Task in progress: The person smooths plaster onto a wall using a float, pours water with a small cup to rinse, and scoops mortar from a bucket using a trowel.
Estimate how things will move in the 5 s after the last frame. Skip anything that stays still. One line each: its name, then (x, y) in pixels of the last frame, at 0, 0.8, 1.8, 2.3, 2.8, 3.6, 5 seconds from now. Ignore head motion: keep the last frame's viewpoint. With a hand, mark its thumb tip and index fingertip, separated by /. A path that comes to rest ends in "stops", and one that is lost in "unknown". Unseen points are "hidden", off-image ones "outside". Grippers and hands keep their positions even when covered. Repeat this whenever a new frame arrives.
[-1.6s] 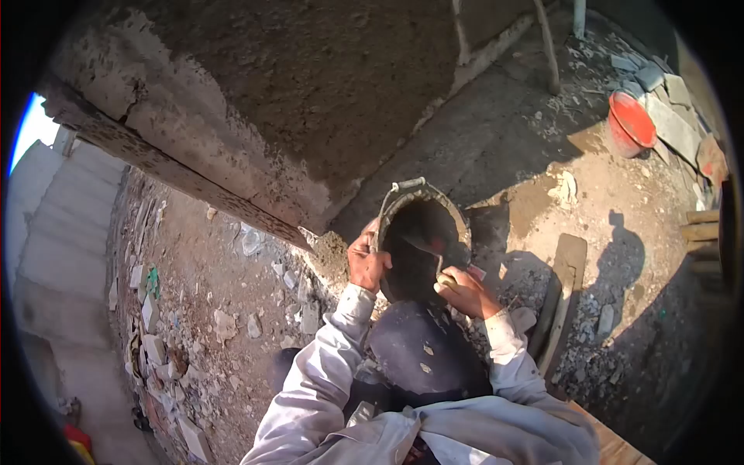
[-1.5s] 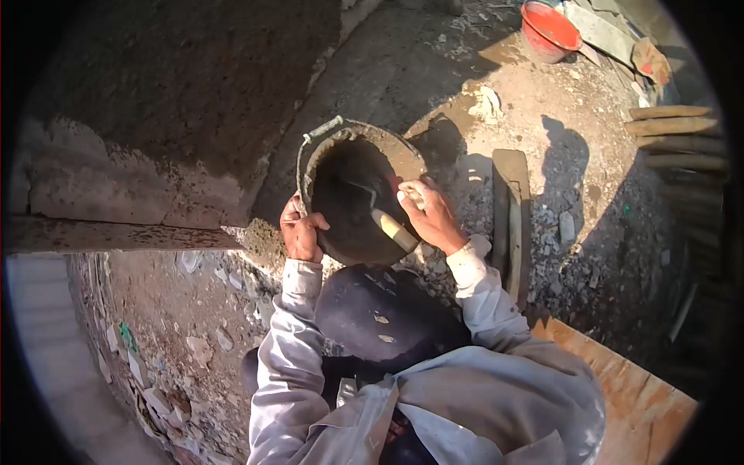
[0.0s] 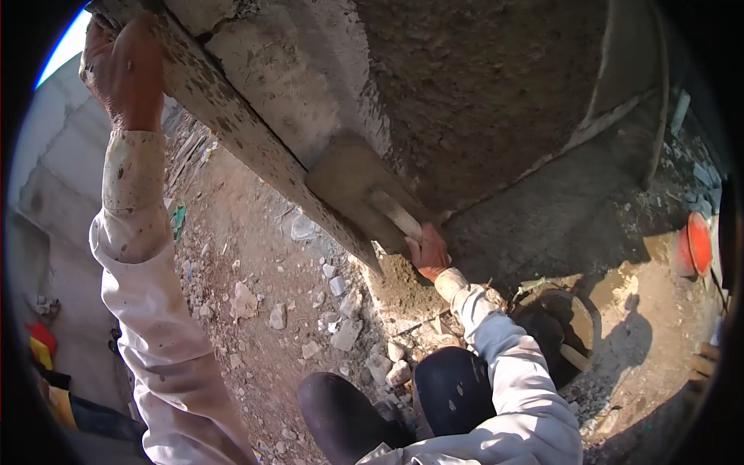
long wooden plastering float: (374, 198) (272, 34) hidden hidden hidden hidden hidden
left hand: (146, 16)/(139, 6) (138, 18)/(122, 5) (137, 26)/(115, 7) (132, 17)/(116, 2) (139, 13)/outside unknown
right hand: (409, 240)/(421, 228) (350, 130)/(372, 113) outside outside unknown

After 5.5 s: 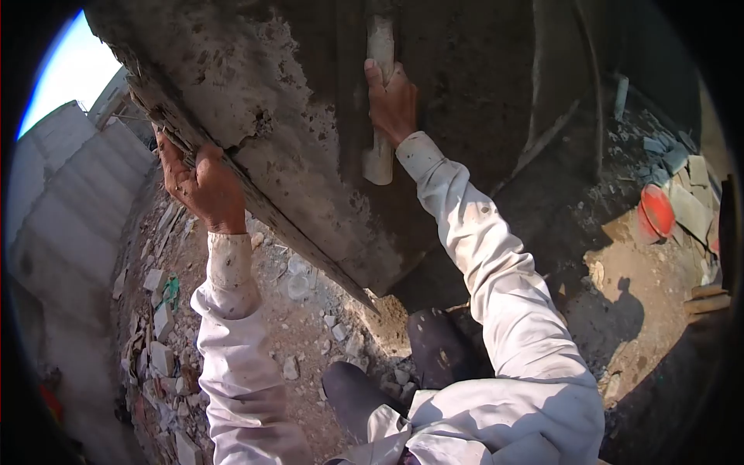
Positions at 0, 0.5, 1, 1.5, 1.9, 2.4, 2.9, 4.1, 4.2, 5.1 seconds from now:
long wooden plastering float: (377, 79) (385, 62) (388, 147) (420, 124) (425, 97) (402, 128) (436, 170) (454, 155) (445, 167) (437, 199)
left hand: (203, 148)/(174, 120) (205, 151)/(186, 125) (207, 151)/(183, 121) (205, 150)/(188, 119) (212, 156)/(191, 124) (201, 156)/(180, 124) (214, 149)/(193, 119) (206, 152)/(205, 139) (210, 152)/(190, 122) (207, 154)/(187, 124)
right hand: (370, 63)/(382, 71) outside/(411, 3) (390, 159)/(394, 164) (429, 108)/(428, 116) (440, 69)/(439, 81) (412, 114)/(413, 121) (460, 157)/(445, 165) (479, 147)/(466, 154) (467, 158)/(454, 166) (456, 187)/(443, 193)

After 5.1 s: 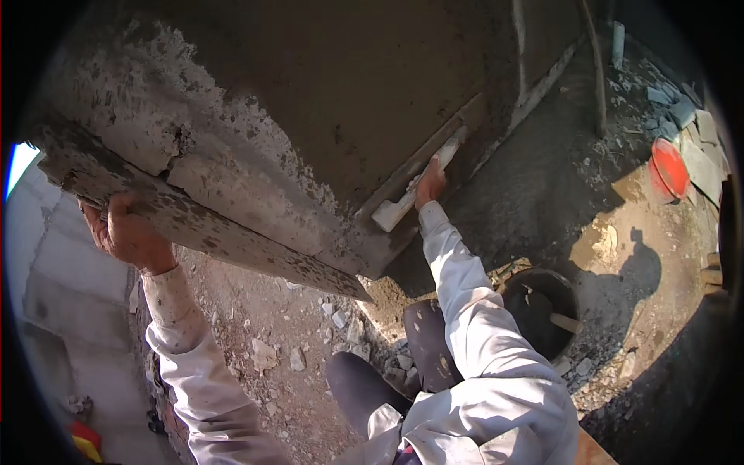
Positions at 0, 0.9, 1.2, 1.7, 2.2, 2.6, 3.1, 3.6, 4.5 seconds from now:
mortar-coated bucket with wire handle: (539, 312) (539, 312) (539, 312) (539, 312) (539, 312) (539, 312) (522, 308) (515, 317) (450, 345)
metal trowel with wooden handle: (558, 319) (558, 319) (558, 319) (558, 319) (558, 319) (558, 319) (559, 303) (515, 329) (447, 330)
long wooden plastering float: (421, 170) outside outside outside (584, 251) (599, 346) (608, 317) stops
left hand: (123, 198)/(100, 176) (123, 203)/(92, 181) (119, 203)/(85, 179) (116, 205)/(81, 180) (127, 179)/(108, 165) (146, 194)/(121, 182) (498, 315)/(487, 300) (487, 328)/(486, 307) (428, 328)/(429, 306)
right hand: (436, 156)/(424, 164) outside outside outside (585, 250)/(594, 254) (597, 332)/(605, 323) (556, 315)/(557, 314) (512, 347)/(517, 334) (463, 340)/(461, 336)

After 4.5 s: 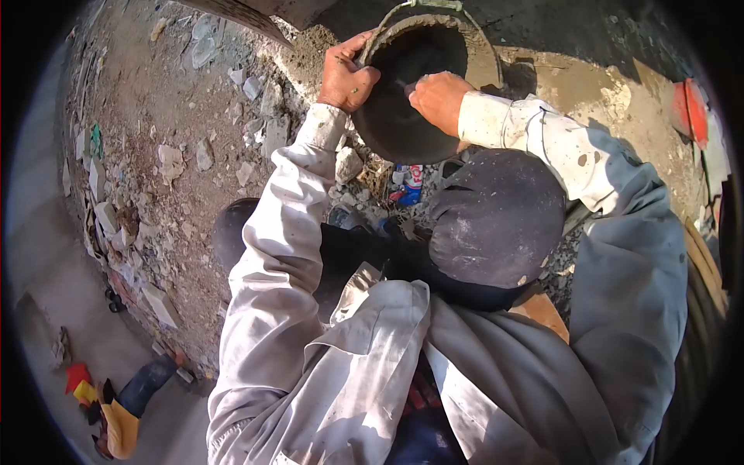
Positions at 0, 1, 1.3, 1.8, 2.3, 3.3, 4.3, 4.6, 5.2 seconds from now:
mortar-coated bucket with wire handle: (425, 88) (381, 80) (391, 85) (388, 57) (364, 53) (344, 54) (323, 68) (330, 62) (359, 31)
metal trowel with wooden handle: (408, 90) (434, 127) (407, 132) (407, 50) (419, 74) (438, 16) outside outside (475, 12)
left hand: (378, 72)/(384, 38) (358, 82)/(362, 54) (357, 88)/(363, 60) (337, 64)/(341, 22) (313, 107)/(293, 80) (296, 121)/(283, 98) (294, 137)/(277, 122) (298, 132)/(280, 115) (318, 101)/(300, 80)
right hand: (432, 108)/(429, 103) (434, 153)/(438, 146) (408, 153)/(412, 144) (435, 82)/(434, 71) (457, 104)/(449, 84) (424, 16)/(430, 13) outside (422, 11)/(420, 12) (472, 32)/(482, 30)

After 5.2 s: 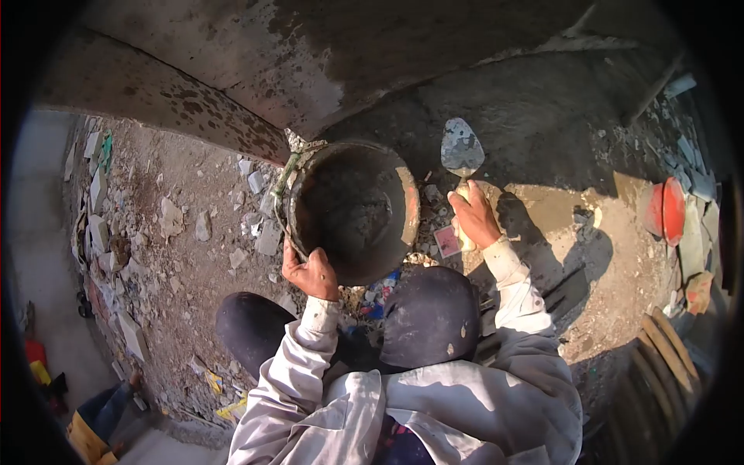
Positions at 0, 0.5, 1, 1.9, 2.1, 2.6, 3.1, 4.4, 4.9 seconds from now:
mortar-coated bucket with wire handle: (353, 213) (337, 207) (342, 210) (340, 200) (342, 198) (346, 203) (336, 211) (340, 211) (348, 217)
metal trowel with wooden handle: (463, 166) (422, 129) (442, 152) (472, 116) (472, 122) (435, 148) (425, 166) (418, 203) (404, 269)
left hand: (314, 249)/(302, 228) (293, 244)/(284, 228) (299, 243)/(291, 226) (298, 233)/(290, 217) (299, 232)/(291, 216) (306, 238)/(295, 216) (295, 245)/(283, 226) (316, 253)/(290, 226) (351, 254)/(322, 217)
right hand: (454, 193)/(465, 185) (423, 110)/(425, 114) (434, 152)/(435, 155) (463, 106)/(466, 110) (464, 114)/(464, 118) (442, 198)/(450, 174) (420, 165)/(423, 170) (439, 240)/(429, 217) (399, 290)/(395, 271)

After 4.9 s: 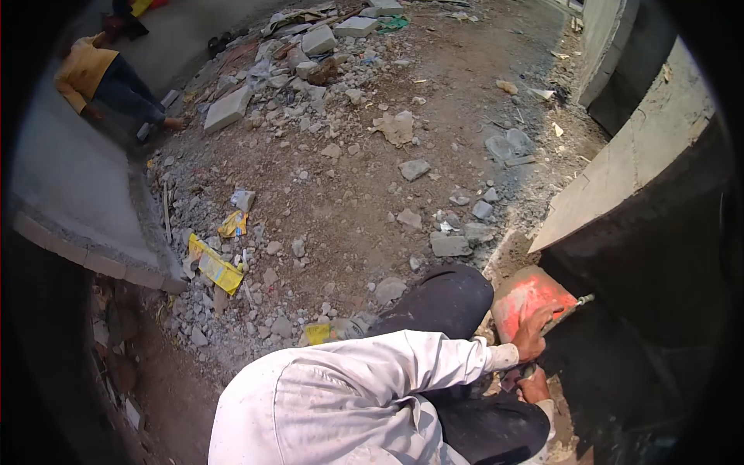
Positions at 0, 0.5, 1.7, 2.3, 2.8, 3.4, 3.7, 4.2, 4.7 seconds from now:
mortar-coated bucket with wire handle: (537, 316) (545, 356) (546, 369) stops
metal trowel with wooden handle: (527, 372) (549, 386) stops
left hand: (536, 338)/(558, 309) (542, 348)/(547, 325) unknown
right hand: (519, 379)/(524, 368) (533, 407)/(548, 397) outside unknown

